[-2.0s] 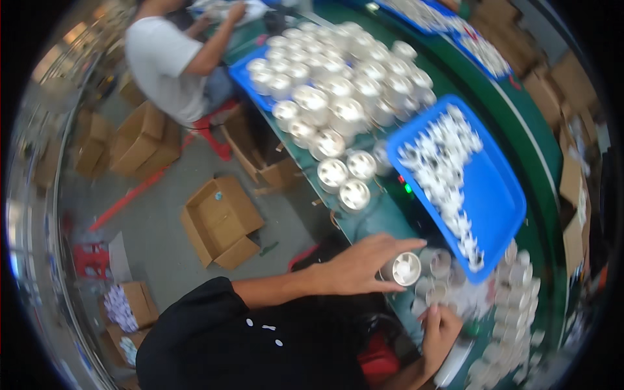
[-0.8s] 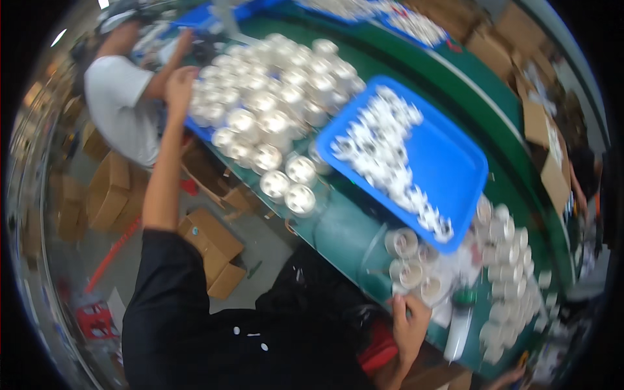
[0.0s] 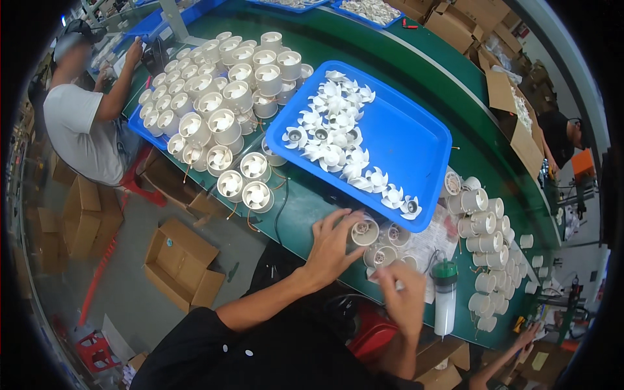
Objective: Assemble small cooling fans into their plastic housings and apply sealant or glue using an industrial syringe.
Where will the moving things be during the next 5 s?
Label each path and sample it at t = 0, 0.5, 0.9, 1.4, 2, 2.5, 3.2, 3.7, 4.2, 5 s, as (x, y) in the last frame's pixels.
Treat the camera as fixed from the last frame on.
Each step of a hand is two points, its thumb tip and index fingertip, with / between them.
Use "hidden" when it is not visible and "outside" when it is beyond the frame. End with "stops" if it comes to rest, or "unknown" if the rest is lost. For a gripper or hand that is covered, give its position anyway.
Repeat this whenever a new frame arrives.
white cylindrical fan housing: (364, 231) (335, 236) (337, 242) (348, 245) (349, 248) (346, 243) (119, 115) (132, 110) hidden hidden
white cylindrical fan housing: (381, 256) (381, 256) (381, 256) (381, 256) (381, 256) (381, 256) (381, 256) (381, 256) (381, 256) (345, 237)
white fan impeller: (364, 96) (362, 93) (394, 149) (359, 245) (350, 245) (348, 241) (121, 112) (133, 107) hidden hidden
left hand: (363, 249)/(362, 217) (349, 250)/(326, 222) (352, 256)/(341, 224) (358, 260)/(355, 226) (356, 259)/(356, 225) (356, 256)/(351, 222) (131, 107)/(119, 109) (131, 105)/(125, 102) (371, 281)/(374, 243) (345, 250)/(340, 218)
right hand: (378, 267)/(378, 273) (368, 92)/(370, 100) (401, 169)/(406, 176) (373, 244)/(375, 242) (362, 249)/(362, 238) (379, 237)/(388, 258) (385, 259)/(386, 269) (382, 266)/(385, 274) (419, 249)/(417, 258) (406, 190)/(409, 184)

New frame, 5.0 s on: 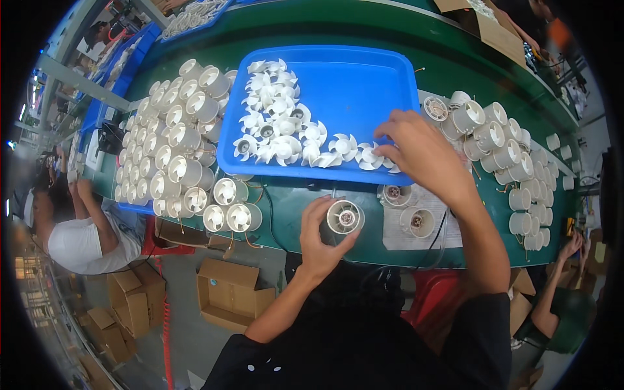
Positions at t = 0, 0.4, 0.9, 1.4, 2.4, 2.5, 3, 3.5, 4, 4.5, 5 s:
white cylindrical fan housing: (344, 217) (336, 222) (350, 224) (357, 224) (130, 146) (124, 128) (126, 138) hidden hidden hidden hidden
white cylindrical fan housing: (418, 222) (418, 222) (418, 222) (418, 222) (418, 222) (418, 222) (418, 222) (418, 222) (386, 244) (339, 225) (351, 230)
white fan impeller: (369, 156) (372, 158) (365, 218) (354, 223) (128, 143) (120, 125) (125, 135) hidden hidden hidden hidden
white fan impeller: (342, 147) (342, 147) (342, 147) (342, 147) (342, 147) (342, 147) (342, 147) (342, 147) (345, 146) (365, 209) (352, 229)
left hand: (352, 230)/(331, 200) (352, 232)/(327, 203) (360, 235)/(343, 203) (362, 235)/(347, 201) (142, 147)/(121, 133) (130, 127)/(119, 120) (134, 132)/(124, 127) (408, 247)/(404, 209) (387, 260)/(383, 223) (356, 238)/(335, 201) (361, 243)/(347, 208)
right hand: (381, 143)/(381, 134) (392, 177)/(389, 174) (378, 213)/(381, 212) (367, 214)/(376, 213) (355, 226)/(361, 241) (355, 228)/(361, 241) (344, 237)/(355, 249) (416, 287)/(407, 291) (356, 138)/(358, 134) (386, 226)/(380, 224) (367, 219)/(370, 212)

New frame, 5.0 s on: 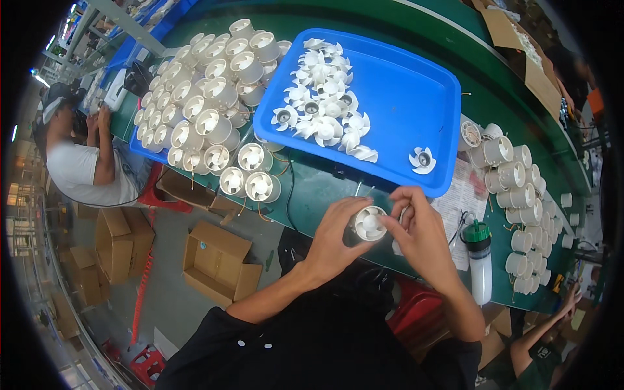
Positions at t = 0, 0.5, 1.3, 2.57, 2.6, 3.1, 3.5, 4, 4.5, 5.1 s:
white cylindrical fan housing: (368, 224) (354, 226) (133, 139) hidden hidden hidden hidden hidden hidden hidden
white fan impeller: (370, 223) (358, 223) (133, 136) hidden hidden hidden hidden hidden hidden hidden
white fan impeller: (364, 154) (364, 154) (364, 154) (364, 154) (364, 154) (364, 154) (364, 154) (364, 154) (373, 139) (392, 126)
left hand: (372, 239)/(369, 202) (364, 244)/(358, 213) (139, 130)/(129, 132) (416, 210)/(401, 180) (417, 210)/(402, 181) (416, 222)/(407, 192) stops
right hand: (386, 217)/(390, 212) (389, 222)/(403, 237) (374, 218)/(384, 229) (429, 156)/(438, 150) (427, 152)/(437, 147) (419, 150)/(431, 148) (417, 152)/(430, 152) (383, 143)/(399, 149) (379, 132)/(391, 142) (404, 138)/(410, 136)

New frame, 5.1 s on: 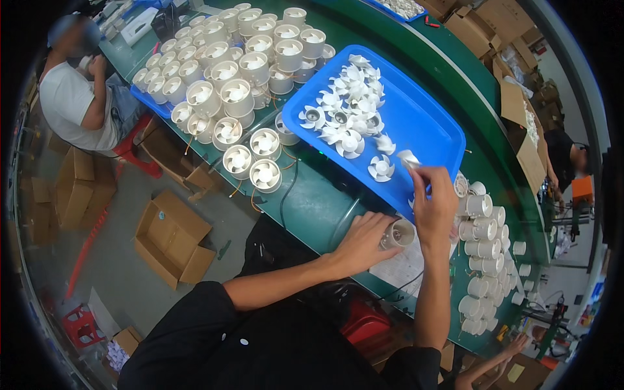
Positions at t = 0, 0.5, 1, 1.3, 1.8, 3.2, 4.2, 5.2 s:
white cylindrical fan housing: (400, 234) (379, 242) (371, 241) (349, 229) (163, 72) hidden hidden hidden
white fan impeller: (409, 160) (384, 241) (374, 239) (350, 228) (164, 69) hidden hidden hidden
bunch of four white fan housings: hidden hidden hidden hidden hidden (476, 325) (470, 310) (483, 306)
left hand: (397, 251)/(396, 220) (376, 259)/(381, 222) (369, 258)/(370, 218) (352, 251)/(350, 227) (176, 76)/(155, 62) (350, 244)/(357, 242) (352, 242)/(360, 239) (355, 244)/(363, 240)
right hand: (414, 173)/(419, 173) (395, 235)/(399, 237) (407, 237)/(406, 259) (376, 240)/(379, 252) (371, 231)/(374, 243) (476, 323)/(480, 323) (477, 302)/(479, 302) (480, 313)/(488, 302)

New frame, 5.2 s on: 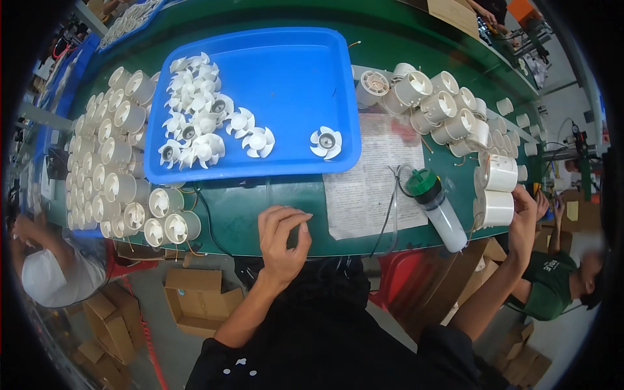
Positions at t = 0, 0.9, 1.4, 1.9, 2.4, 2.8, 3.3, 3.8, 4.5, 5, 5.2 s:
bunch of four white fan housings: (495, 190) (339, 208) (334, 211) stops
glue syringe with green cap: (438, 212) (438, 212) (438, 212) (438, 212) (448, 198) (454, 178) (406, 200) (409, 199) (444, 206) stops
left hand: (302, 224)/(305, 217) (340, 257)/(309, 192) outside (347, 360)/(374, 367) (338, 243)/(302, 184) (334, 243)/(307, 211) (340, 240)/(319, 212) (340, 240)/(318, 212) (339, 243)/(320, 209) (337, 246)/(352, 228) (337, 245)/(351, 227)
right hand: (498, 200)/(499, 183) (340, 226)/(337, 203) (368, 216)/(369, 198) (386, 233)/(390, 215) (439, 189)/(455, 165) (515, 170)/(478, 124) (486, 236)/(433, 133) (490, 230)/(435, 127) (517, 247)/(487, 144) (515, 249)/(489, 158) (514, 247)/(486, 162)

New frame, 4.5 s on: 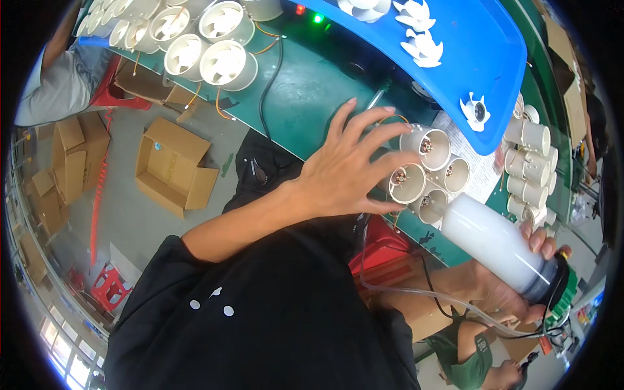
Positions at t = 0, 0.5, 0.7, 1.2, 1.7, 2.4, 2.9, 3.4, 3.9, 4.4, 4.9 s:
glue syringe with green cap: (505, 253) (500, 258) (500, 255) (502, 258) (518, 235) (517, 228) (517, 227) (504, 215) stops
left hand: (395, 206)/(412, 162) (386, 206)/(423, 204) (386, 205)/(422, 202) (386, 203)/(425, 201) (409, 217)/(443, 190) (411, 213)/(441, 186) (408, 211)/(441, 184) (395, 203)/(421, 170) unknown
right hand: (531, 331)/(564, 244) (521, 329)/(551, 250) (522, 328)/(550, 252) (525, 327)/(552, 250) (541, 305)/(563, 233) (543, 295)/(563, 225) (546, 296)/(564, 226) (528, 313)/(561, 223) (520, 317)/(559, 227) (527, 313)/(562, 222) (527, 308)/(560, 221)

